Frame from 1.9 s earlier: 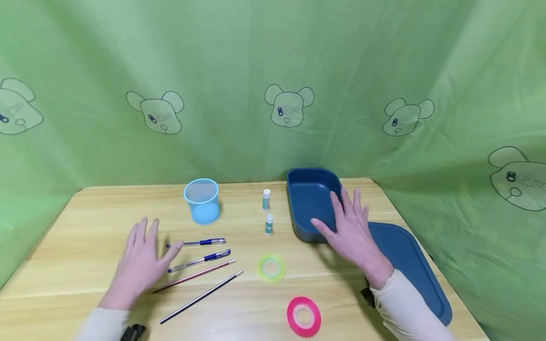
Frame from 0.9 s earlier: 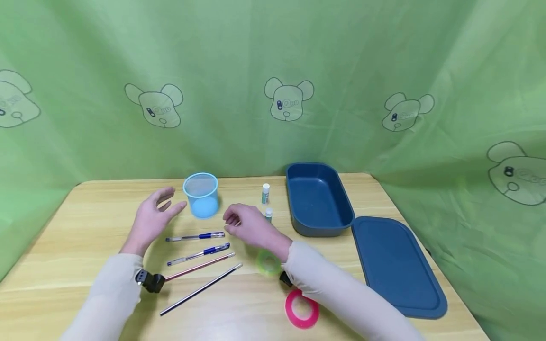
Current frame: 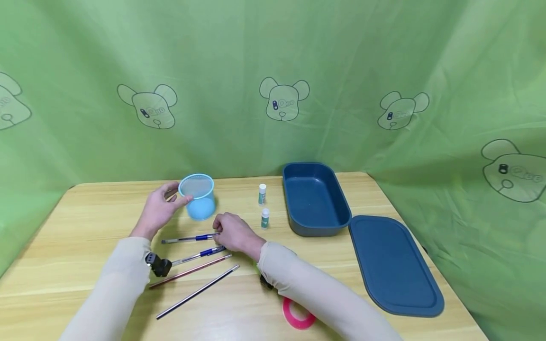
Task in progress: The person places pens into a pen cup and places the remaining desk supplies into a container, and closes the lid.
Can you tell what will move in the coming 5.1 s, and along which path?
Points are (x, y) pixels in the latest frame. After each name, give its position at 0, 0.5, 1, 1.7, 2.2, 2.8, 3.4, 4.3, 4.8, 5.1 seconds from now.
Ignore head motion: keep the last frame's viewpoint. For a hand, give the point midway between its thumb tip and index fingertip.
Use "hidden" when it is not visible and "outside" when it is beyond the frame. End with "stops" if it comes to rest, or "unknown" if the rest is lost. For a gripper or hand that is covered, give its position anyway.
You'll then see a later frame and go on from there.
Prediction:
clear pen with blue grip: (192, 239) (192, 239) (193, 240) (195, 233) (201, 226) (215, 216) (226, 207) (225, 173) (221, 167) (215, 172)
right hand: (229, 233) (229, 235) (232, 237) (230, 229) (234, 213) (244, 197) (250, 182) (256, 151) (248, 147) (240, 151)

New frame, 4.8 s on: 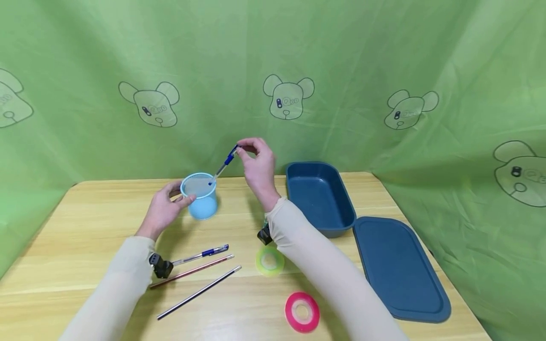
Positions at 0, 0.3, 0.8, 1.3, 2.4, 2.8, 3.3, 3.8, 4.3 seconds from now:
clear pen with blue grip: (224, 167) (217, 172) (212, 185) (210, 191) (207, 193) stops
right hand: (251, 147) (243, 151) (234, 164) (232, 170) (233, 176) (235, 176) (231, 212) (233, 242) (234, 246)

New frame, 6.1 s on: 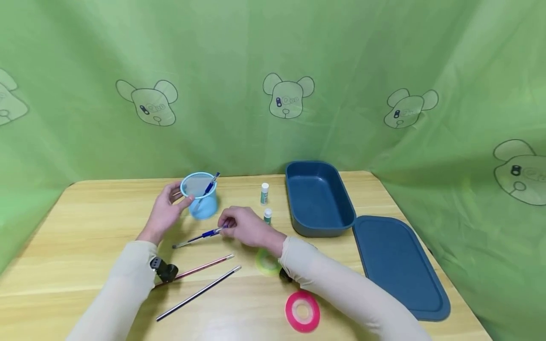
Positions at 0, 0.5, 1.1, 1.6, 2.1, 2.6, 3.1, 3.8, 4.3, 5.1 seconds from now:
clear pen with blue grip: (200, 238) (215, 216) (227, 199) (229, 179) (224, 172) (219, 175) (216, 181) (210, 187) (208, 189) (206, 190)
right hand: (234, 229) (240, 200) (250, 180) (257, 163) (254, 156) (247, 161) (243, 166) (236, 176) stops

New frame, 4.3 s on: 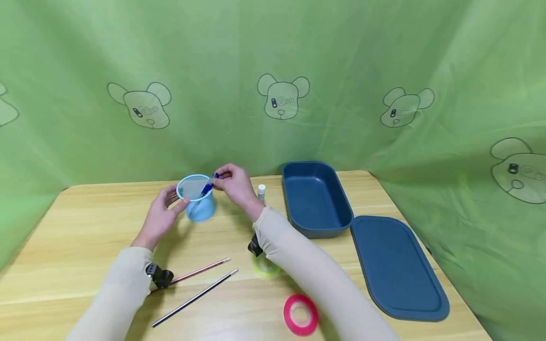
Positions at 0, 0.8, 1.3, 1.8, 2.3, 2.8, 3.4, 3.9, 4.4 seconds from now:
right hand: (228, 179) (229, 178) (232, 175) (233, 206) (235, 239) (235, 257) (239, 258) (240, 255) (238, 239)

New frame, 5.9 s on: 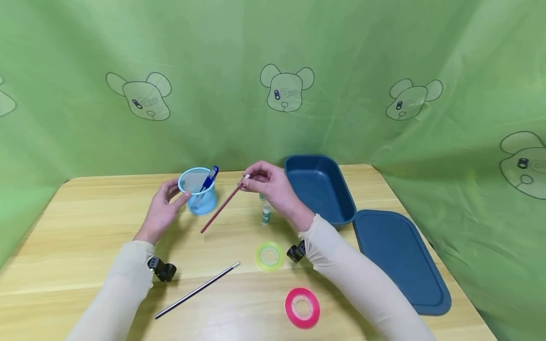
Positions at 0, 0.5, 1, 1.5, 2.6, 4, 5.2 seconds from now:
red striped pencil: (224, 205) (229, 183) (228, 173) (227, 170) (210, 185) stops
right hand: (258, 179) (266, 163) (266, 152) (264, 149) (241, 166) (238, 168) (247, 230)

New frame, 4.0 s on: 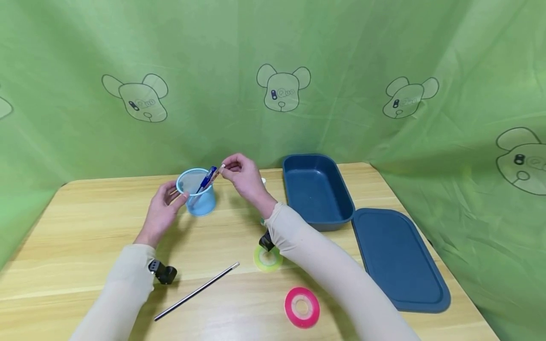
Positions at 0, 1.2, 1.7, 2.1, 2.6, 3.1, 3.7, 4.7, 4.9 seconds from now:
dark blue striped pencil: (197, 292) (197, 292) (197, 292) (196, 293) (196, 292) (197, 297) (198, 287) (210, 254) (210, 235)
right hand: (236, 168) (245, 230) (245, 257) (244, 265) (246, 267) (249, 267) (251, 262) (247, 216) (252, 202)

